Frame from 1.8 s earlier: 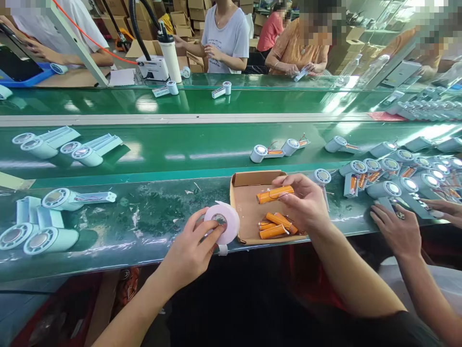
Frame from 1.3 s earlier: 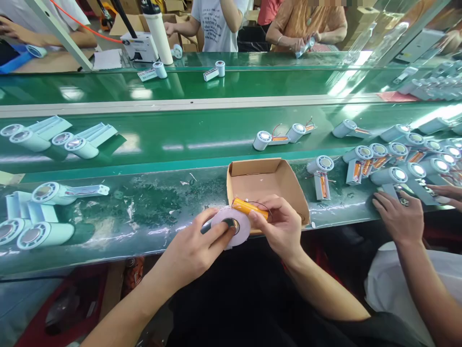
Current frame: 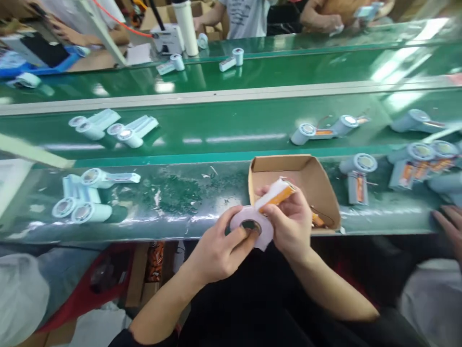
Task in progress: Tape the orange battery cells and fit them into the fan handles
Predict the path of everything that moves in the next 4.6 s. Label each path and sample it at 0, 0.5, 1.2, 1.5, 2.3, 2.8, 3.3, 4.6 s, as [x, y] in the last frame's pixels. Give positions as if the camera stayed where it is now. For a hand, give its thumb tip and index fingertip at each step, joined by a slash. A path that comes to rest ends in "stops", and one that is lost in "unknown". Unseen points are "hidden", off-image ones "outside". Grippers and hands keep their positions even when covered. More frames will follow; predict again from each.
white tape roll: [251, 227] [200, 196] [202, 195] [202, 195] [202, 195] [202, 195] [199, 196] [262, 211]
orange battery cell: [276, 197] [338, 198] [352, 161] [257, 122] [254, 132] [273, 129] [304, 125] [304, 125]
orange battery cell: hidden hidden hidden hidden hidden hidden [303, 208] [282, 201]
light blue fan housing: [137, 132] [137, 132] [214, 128] [235, 134] [243, 137] [246, 134] [293, 127] [293, 127]
left hand: [249, 243]/[261, 239] [193, 202]/[197, 195] [204, 140]/[208, 143] [229, 139]/[230, 142] [239, 132]/[240, 135] [244, 130]/[246, 133] [194, 209]/[197, 201] [240, 218]/[253, 220]
right hand: [267, 201]/[279, 183] [326, 206]/[357, 188] [335, 174]/[358, 158] [250, 134]/[250, 123] [251, 137]/[249, 131] [244, 149]/[245, 144] [305, 168]/[297, 171] [283, 202]/[276, 188]

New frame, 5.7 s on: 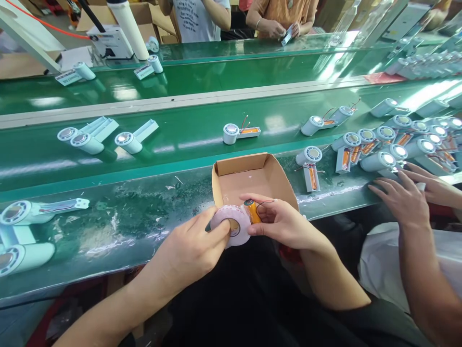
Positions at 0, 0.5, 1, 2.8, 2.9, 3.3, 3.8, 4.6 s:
white tape roll: [231, 226] [231, 212] [171, 209] [170, 210] [170, 210] [185, 225] [179, 225] [212, 226]
orange battery cell: [253, 211] [264, 192] [333, 162] hidden hidden [264, 128] stops
light blue fan housing: [135, 138] [135, 138] [135, 138] [223, 135] [227, 133] [252, 126] stops
left hand: [217, 231]/[222, 234] [221, 224]/[237, 218] [166, 220]/[173, 208] [185, 150]/[188, 150] [177, 191]/[179, 186] [179, 237]/[183, 229] [185, 241]/[190, 223] [200, 243]/[216, 236]
right hand: [245, 233]/[232, 200] [254, 201]/[256, 177] [327, 165]/[357, 145] [223, 142]/[228, 147] [231, 141]/[232, 144] [198, 281]/[202, 257] [248, 224]/[245, 220] [256, 212]/[253, 185]

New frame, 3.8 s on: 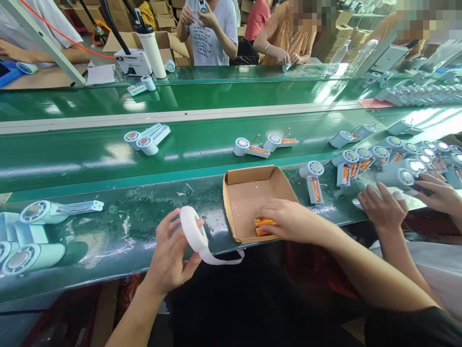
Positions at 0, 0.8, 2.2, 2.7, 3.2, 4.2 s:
white tape roll: [193, 229] [225, 232] [255, 239] [172, 215] stops
orange battery cell: [265, 227] [263, 222] hidden [289, 180] hidden hidden
light blue fan housing: [153, 140] [153, 140] [153, 140] [176, 130] [193, 149] [197, 144]
left hand: [197, 247]/[205, 228] [213, 249]/[229, 241] [243, 246]/[243, 238] [184, 151]/[182, 145] [192, 154]/[193, 155] [196, 140]/[199, 137]
right hand: [256, 232]/[253, 229] [270, 218]/[265, 194] unknown

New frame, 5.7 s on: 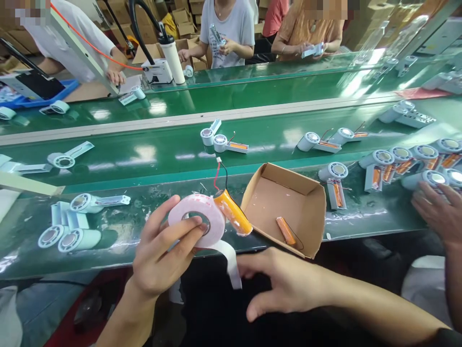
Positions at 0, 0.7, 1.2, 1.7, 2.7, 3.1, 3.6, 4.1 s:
white tape roll: [196, 220] [204, 206] [192, 201] [192, 201] [192, 201] [192, 201] [192, 200] [231, 223]
orange battery cell: [232, 212] [326, 168] [306, 195] [264, 148] [225, 148] [213, 148] [228, 139] [228, 139]
orange battery cell: [286, 231] [286, 231] [286, 231] [286, 231] [286, 231] [286, 231] [279, 222] [279, 200]
light blue fan housing: [210, 133] [210, 133] [220, 128] [197, 158] [200, 154] [206, 150] [219, 144] [219, 144]
left hand: [193, 226]/[209, 227] [210, 220]/[213, 212] [221, 145]/[221, 128] [195, 164]/[201, 162] [207, 146]/[208, 148] [207, 140]/[204, 139] [189, 212]/[193, 202] [233, 243]/[234, 231]
right hand: [244, 319]/[226, 273] [308, 180]/[311, 161] [307, 196]/[311, 175] [267, 147]/[265, 132] [209, 166]/[210, 159] [219, 153]/[215, 151] [273, 233]/[274, 217] [274, 213]/[276, 208]

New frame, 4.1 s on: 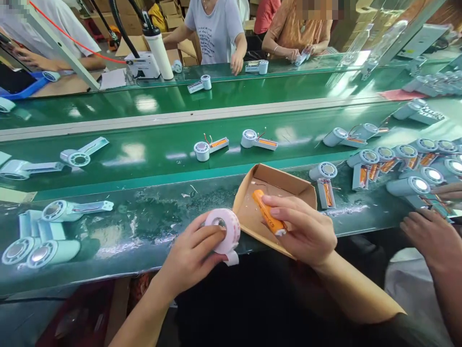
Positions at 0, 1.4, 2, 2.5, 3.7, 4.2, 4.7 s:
white tape roll: [222, 230] [149, 202] [235, 247] [244, 262] [186, 222] stops
orange battery cell: [269, 212] [295, 253] [275, 235] [303, 220] hidden [302, 216] [244, 186]
light blue fan housing: [82, 153] [82, 153] [82, 153] [82, 153] [82, 153] [115, 147] hidden
left hand: [224, 252]/[225, 238] [165, 214]/[163, 205] [228, 253]/[240, 255] [234, 262]/[243, 266] [187, 234]/[190, 229] [136, 154]/[125, 151] unknown
right hand: [266, 219]/[267, 216] [292, 266]/[290, 254] [263, 250]/[274, 242] [289, 231]/[309, 237] unknown

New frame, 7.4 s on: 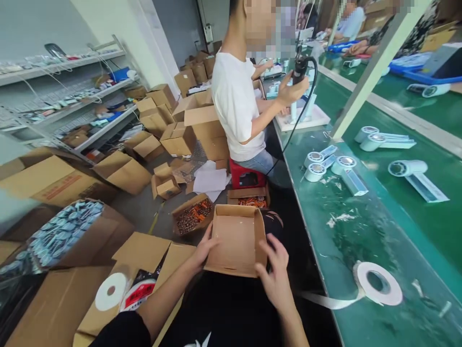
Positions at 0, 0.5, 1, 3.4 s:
shallow cardboard tray: [235, 240] [235, 201] [241, 192] [241, 192]
left hand: [223, 240]/[219, 220] [227, 194]/[226, 193] [254, 205]/[253, 210] unknown
right hand: [252, 257]/[251, 246] [266, 224]/[264, 223] unknown

